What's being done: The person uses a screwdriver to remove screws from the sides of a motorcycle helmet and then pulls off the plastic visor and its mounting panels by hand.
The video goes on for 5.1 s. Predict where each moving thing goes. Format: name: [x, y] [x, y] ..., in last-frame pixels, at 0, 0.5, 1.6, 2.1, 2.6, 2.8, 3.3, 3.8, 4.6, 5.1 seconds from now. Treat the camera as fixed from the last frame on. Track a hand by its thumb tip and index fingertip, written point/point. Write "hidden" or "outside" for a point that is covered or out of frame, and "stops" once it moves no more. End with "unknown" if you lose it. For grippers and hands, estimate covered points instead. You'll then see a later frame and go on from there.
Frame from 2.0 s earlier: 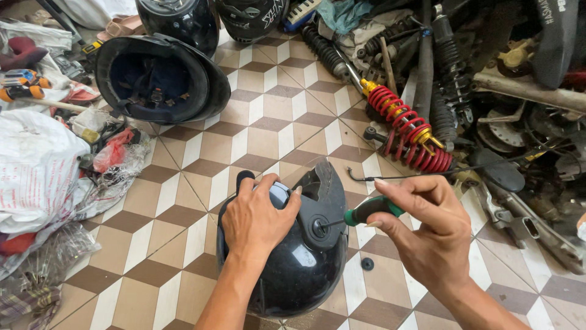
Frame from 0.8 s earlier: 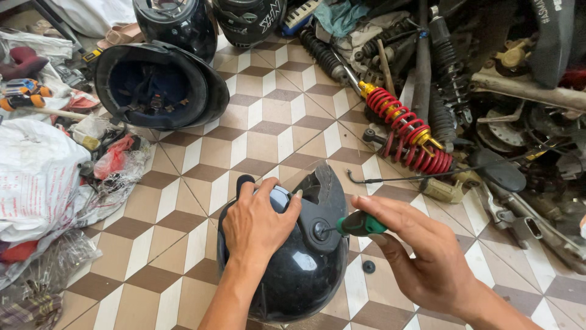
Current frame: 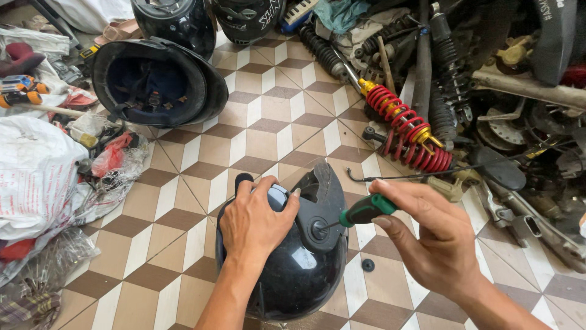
black motorcycle helmet: [282, 257] [282, 256] [288, 257] [277, 252] [259, 251] [277, 257] [265, 265] stops
green-handled screwdriver: [361, 212] [358, 214] [367, 208] [415, 227] [405, 254] [412, 277] stops
clear visor with gray frame: [322, 201] [322, 201] [322, 201] [318, 214] [296, 208] [319, 203] [301, 194] stops
round black visor screw: [320, 229] [319, 230] [322, 229] [275, 255] [246, 260] [279, 249] [288, 239] stops
left hand: [295, 196]/[274, 182] [295, 196]/[274, 182] [294, 197]/[274, 183] [248, 216]/[237, 201] [217, 226]/[209, 213] [244, 221]/[229, 208] [255, 214]/[234, 206] stops
right hand: [377, 222]/[381, 182] [353, 228]/[367, 190] [390, 214]/[383, 175] [426, 210]/[417, 195] [392, 251]/[394, 235] [349, 250]/[353, 226] [286, 257]/[289, 224] [273, 255]/[294, 207] [283, 256]/[291, 217] [278, 257]/[293, 212]

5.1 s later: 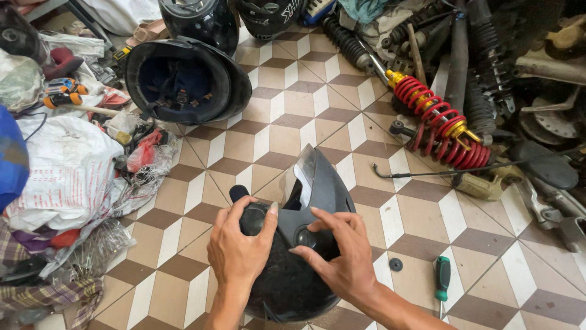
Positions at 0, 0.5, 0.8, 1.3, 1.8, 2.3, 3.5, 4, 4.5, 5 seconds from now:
black motorcycle helmet: [284, 263] [283, 262] [281, 261] [282, 263] [290, 263] [291, 261] [257, 270] [266, 273] [276, 269] [282, 268]
clear visor with gray frame: [318, 191] [318, 191] [318, 191] [318, 191] [318, 191] [318, 191] [263, 217] [265, 220] [257, 203] [268, 199]
round black visor screw: [306, 239] [305, 237] [304, 238] [305, 240] hidden hidden [417, 223] stops
round black visor screw: [396, 264] [396, 264] [396, 264] [396, 264] [398, 266] [400, 268] [419, 235] stops
left hand: [275, 209]/[254, 200] [271, 209]/[252, 201] [271, 209]/[253, 201] [269, 210]/[251, 203] [269, 209]/[250, 203] [267, 212]/[249, 203] [201, 253]/[196, 240] [203, 251]/[206, 243] [223, 243]/[222, 233] [253, 229]/[240, 221]
right hand: [299, 253]/[314, 208] [299, 258]/[309, 207] [297, 256]/[307, 210] [287, 260]/[311, 203] [356, 226]/[345, 207] [404, 267]/[394, 256] [312, 246]/[322, 203] [320, 238]/[328, 196] [313, 219]/[324, 183] [287, 259]/[286, 198]

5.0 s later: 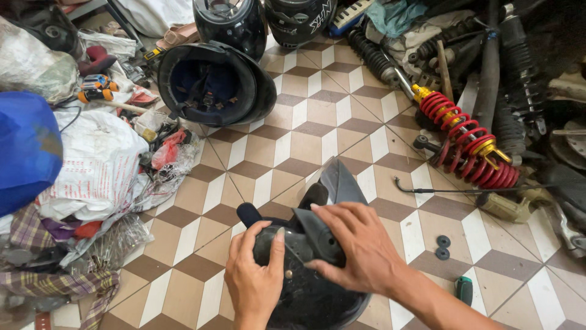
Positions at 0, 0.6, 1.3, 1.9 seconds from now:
black motorcycle helmet: [307, 275] [323, 261] [283, 219] [290, 209]
clear visor with gray frame: [335, 206] [358, 202] [418, 175] [440, 176]
left hand: [280, 233]/[266, 224] [301, 248]/[284, 245] [318, 284]/[286, 283] [325, 270]/[308, 263]
right hand: [312, 266]/[315, 205] [350, 211]/[350, 171] [429, 205]/[452, 167] [420, 268]/[419, 249]

